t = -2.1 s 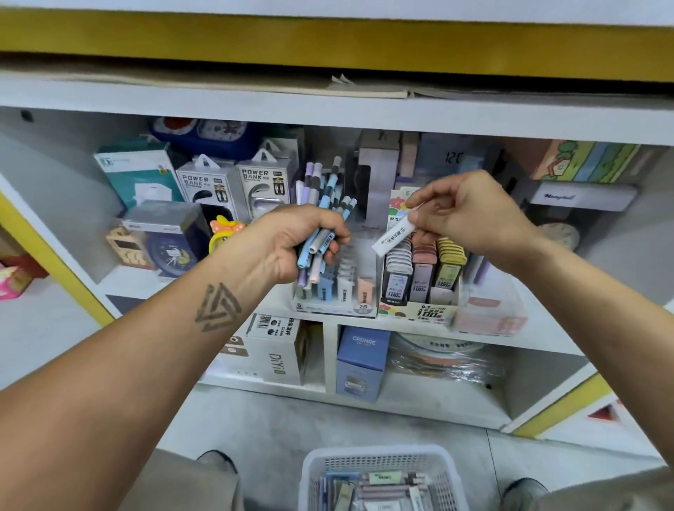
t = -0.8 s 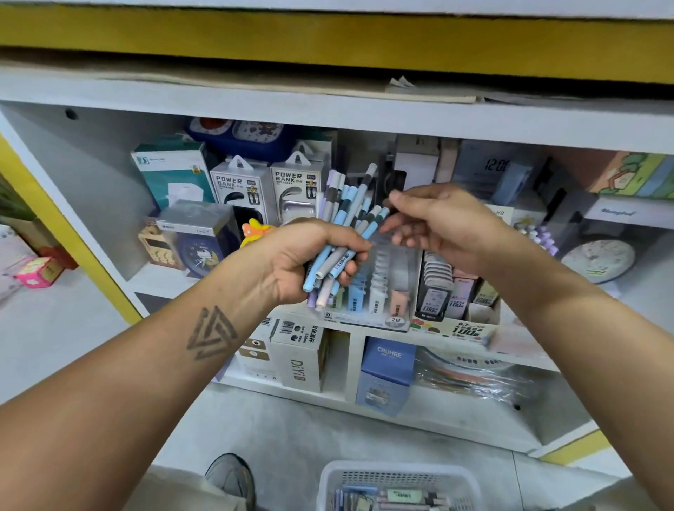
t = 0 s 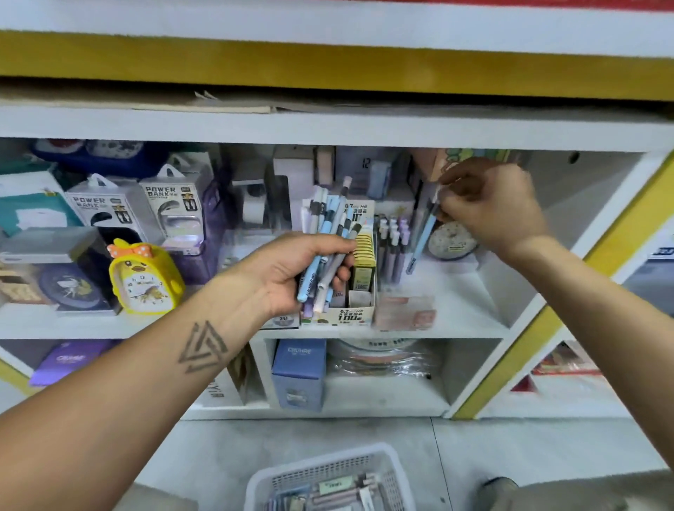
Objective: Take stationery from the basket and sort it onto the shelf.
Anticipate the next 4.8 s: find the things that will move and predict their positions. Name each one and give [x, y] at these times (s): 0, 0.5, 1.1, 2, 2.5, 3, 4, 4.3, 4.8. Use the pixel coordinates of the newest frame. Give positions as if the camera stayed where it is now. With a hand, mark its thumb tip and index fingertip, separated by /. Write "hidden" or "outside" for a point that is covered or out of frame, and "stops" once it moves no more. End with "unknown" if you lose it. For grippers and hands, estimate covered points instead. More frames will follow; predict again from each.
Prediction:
bunch of pastel pens: [325, 248] [348, 251] [352, 253] [358, 258] [344, 250] [340, 248] [343, 251] [346, 258] [315, 249]
blue pen: hidden hidden [373, 241] [408, 227] [422, 238] [421, 241] hidden hidden hidden
grey pen: [339, 211] [361, 215] [369, 219] [381, 223] [364, 214] [359, 212] [366, 212] [376, 223] [403, 249]
grey pen: hidden hidden hidden [374, 273] [353, 266] [354, 262] [360, 264] [363, 275] [329, 262]
pink pen: hidden hidden hidden hidden hidden [345, 265] [350, 268] [355, 273] [318, 274]
left hand: [358, 254]/[355, 256] [377, 259]/[373, 261] [382, 266]/[383, 263] [386, 271]/[393, 268] [375, 259]/[378, 254] [371, 258]/[374, 252] [375, 259]/[378, 253] [378, 275]/[379, 267] [351, 254]/[357, 254]
right hand: [447, 194]/[440, 191] [429, 218]/[430, 220] [431, 221]/[415, 216] [450, 192]/[441, 191] [436, 211]/[427, 218] [442, 211]/[435, 215] [395, 208]/[391, 227] [405, 196]/[400, 196] [412, 226]/[410, 214]

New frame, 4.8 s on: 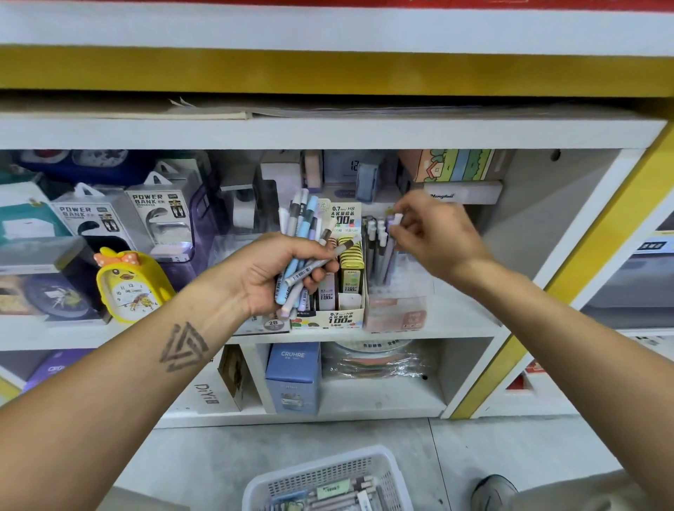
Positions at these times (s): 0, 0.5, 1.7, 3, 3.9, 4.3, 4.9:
bunch of pastel pens: [299, 253] [302, 253] [301, 256] [327, 256] [334, 265] [330, 264] [267, 246]
grey pen: [389, 251] [380, 267] hidden hidden hidden hidden hidden
grey pen: [314, 266] [322, 263] [372, 255] hidden hidden hidden hidden
pink pen: [302, 278] [309, 276] [314, 273] [422, 242] [404, 242] hidden hidden
white eraser: hidden hidden hidden hidden [369, 246] [367, 251] [343, 254]
left hand: [334, 257]/[342, 257] [338, 256]/[344, 252] [332, 254]/[341, 253] [354, 259]/[349, 250] [361, 270]/[362, 262] [355, 267]/[362, 259] [292, 242]/[290, 239]
right hand: [396, 227]/[394, 216] [383, 249]/[379, 247] [378, 232]/[375, 224] [432, 208]/[431, 202] [420, 228]/[405, 218] [383, 232]/[380, 229] [358, 238]/[352, 229]

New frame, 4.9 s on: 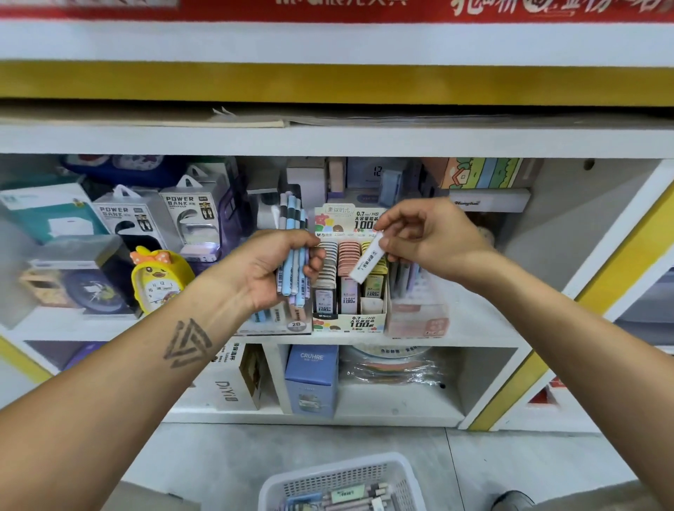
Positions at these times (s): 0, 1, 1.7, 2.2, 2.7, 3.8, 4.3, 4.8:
bunch of pastel pens: [293, 249] [206, 260] [197, 263] [222, 263] [321, 268] [365, 272] [345, 261] [343, 265]
white eraser: [368, 259] [289, 226] [280, 245] hidden hidden hidden hidden hidden
purple pen: hidden [218, 249] [210, 247] [250, 247] [405, 251] hidden hidden hidden
grey pen: hidden hidden hidden hidden [339, 265] [387, 277] [416, 252] [399, 265]
blue pen: hidden hidden hidden hidden hidden [374, 281] [358, 266] [355, 270]
left hand: [317, 246]/[315, 243] [229, 252]/[231, 246] [220, 256]/[228, 250] [255, 261]/[263, 258] [347, 268]/[359, 265] [398, 267]/[409, 269] [370, 251]/[372, 246] [365, 254]/[374, 253]
right hand: [383, 243]/[377, 234] [300, 215]/[295, 211] [293, 238]/[279, 242] [261, 209]/[262, 224] [425, 201]/[422, 197] [402, 230]/[399, 231] [429, 214]/[435, 205] [403, 244]/[408, 238]

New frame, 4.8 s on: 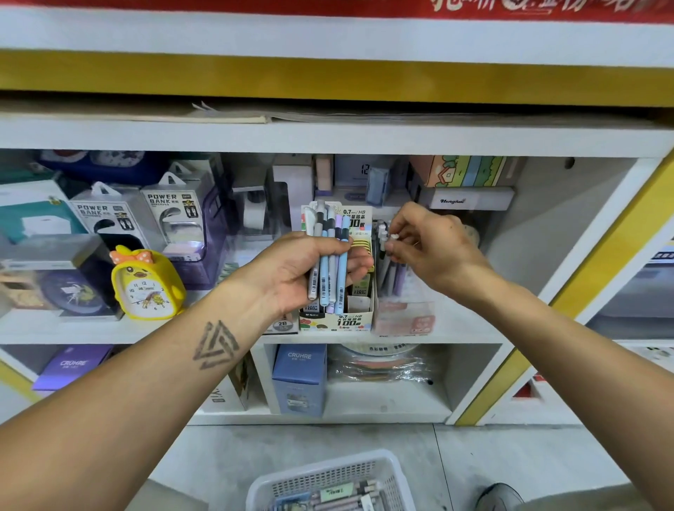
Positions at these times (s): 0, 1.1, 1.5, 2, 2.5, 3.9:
bunch of pastel pens: [330, 263] [309, 257] [324, 261] [352, 271] [356, 274] [338, 272]
blue pen: [341, 269] [388, 257] [421, 252] hidden hidden hidden
grey pen: hidden hidden hidden [360, 276] [364, 279] [391, 277]
blue pen: hidden hidden hidden [346, 277] [349, 283] [332, 279]
white eraser: hidden [290, 215] [306, 218] [334, 232] [338, 237] [318, 230]
left hand: [352, 253]/[360, 251] [335, 244]/[343, 241] [344, 249]/[356, 245] [379, 260]/[384, 252] [383, 267]/[388, 260] [357, 265]/[368, 259]
right hand: [389, 242]/[394, 236] [397, 203]/[393, 196] [427, 210]/[428, 211] [415, 235]/[418, 239] [412, 236]/[410, 241] [395, 258]/[392, 254]

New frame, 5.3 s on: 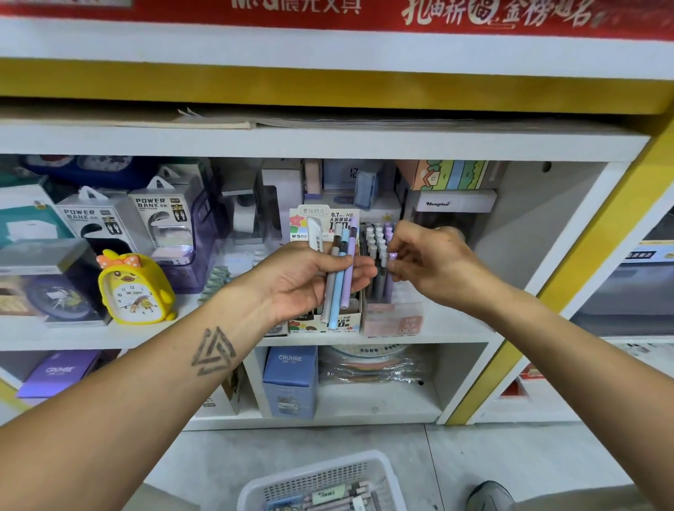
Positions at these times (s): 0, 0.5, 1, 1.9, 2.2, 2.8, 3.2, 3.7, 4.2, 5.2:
bunch of pastel pens: [338, 276] [354, 284] [339, 282] hidden hidden hidden hidden hidden hidden hidden
purple pen: [349, 268] [368, 275] [395, 273] hidden hidden hidden hidden hidden hidden hidden
blue pen: [338, 283] [353, 293] [342, 284] [392, 267] [407, 243] hidden hidden hidden hidden hidden
grey pen: [330, 281] [348, 283] [333, 282] [345, 283] [346, 287] [356, 289] [378, 270] [373, 265] [374, 271] hidden
white eraser: [315, 235] [332, 243] [313, 232] [322, 235] [322, 237] [328, 244] [316, 231] [319, 240] [329, 256] [337, 252]
left hand: [352, 268]/[361, 262] [372, 280]/[387, 268] [346, 267]/[357, 260] [357, 267]/[367, 259] [351, 266]/[364, 261] [367, 275]/[376, 267] [348, 258]/[361, 254] [322, 230]/[342, 254] [337, 253]/[346, 259] [287, 253]/[303, 232]
right hand: [390, 262]/[394, 257] [381, 232]/[382, 224] [399, 256]/[403, 243] [414, 215]/[412, 215] [419, 229]/[417, 222] [396, 234]/[391, 226] [394, 218]/[392, 214] [386, 223]/[391, 217] [373, 250]/[377, 246] [355, 234]/[350, 225]

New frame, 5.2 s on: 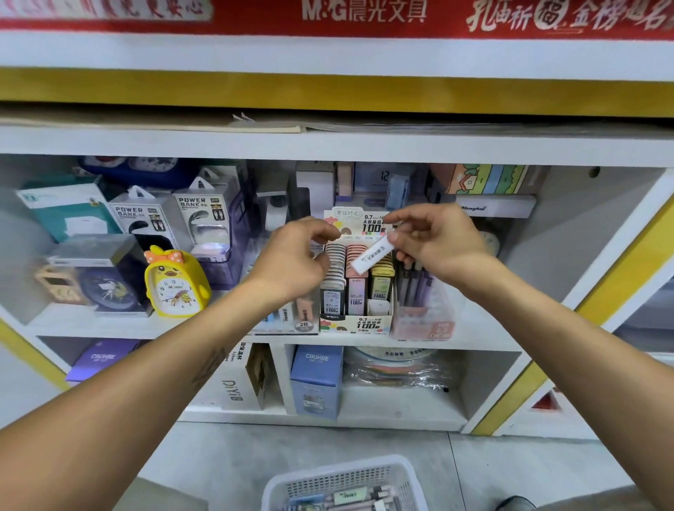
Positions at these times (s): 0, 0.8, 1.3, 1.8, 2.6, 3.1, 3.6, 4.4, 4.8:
white eraser: [373, 254] [305, 256] [291, 233] hidden hidden hidden hidden hidden hidden
white eraser: hidden hidden hidden hidden outside outside outside [384, 501] outside
left hand: [324, 253]/[339, 233] [247, 294]/[265, 269] [252, 302]/[281, 265] [253, 305]/[284, 270] [296, 427]/[308, 425] outside outside/[313, 510] outside/[354, 492] outside/[361, 504]
right hand: [392, 237]/[387, 227] [319, 241]/[314, 237] [312, 223]/[303, 225] [303, 237]/[293, 238] [351, 396]/[339, 413] outside outside outside outside

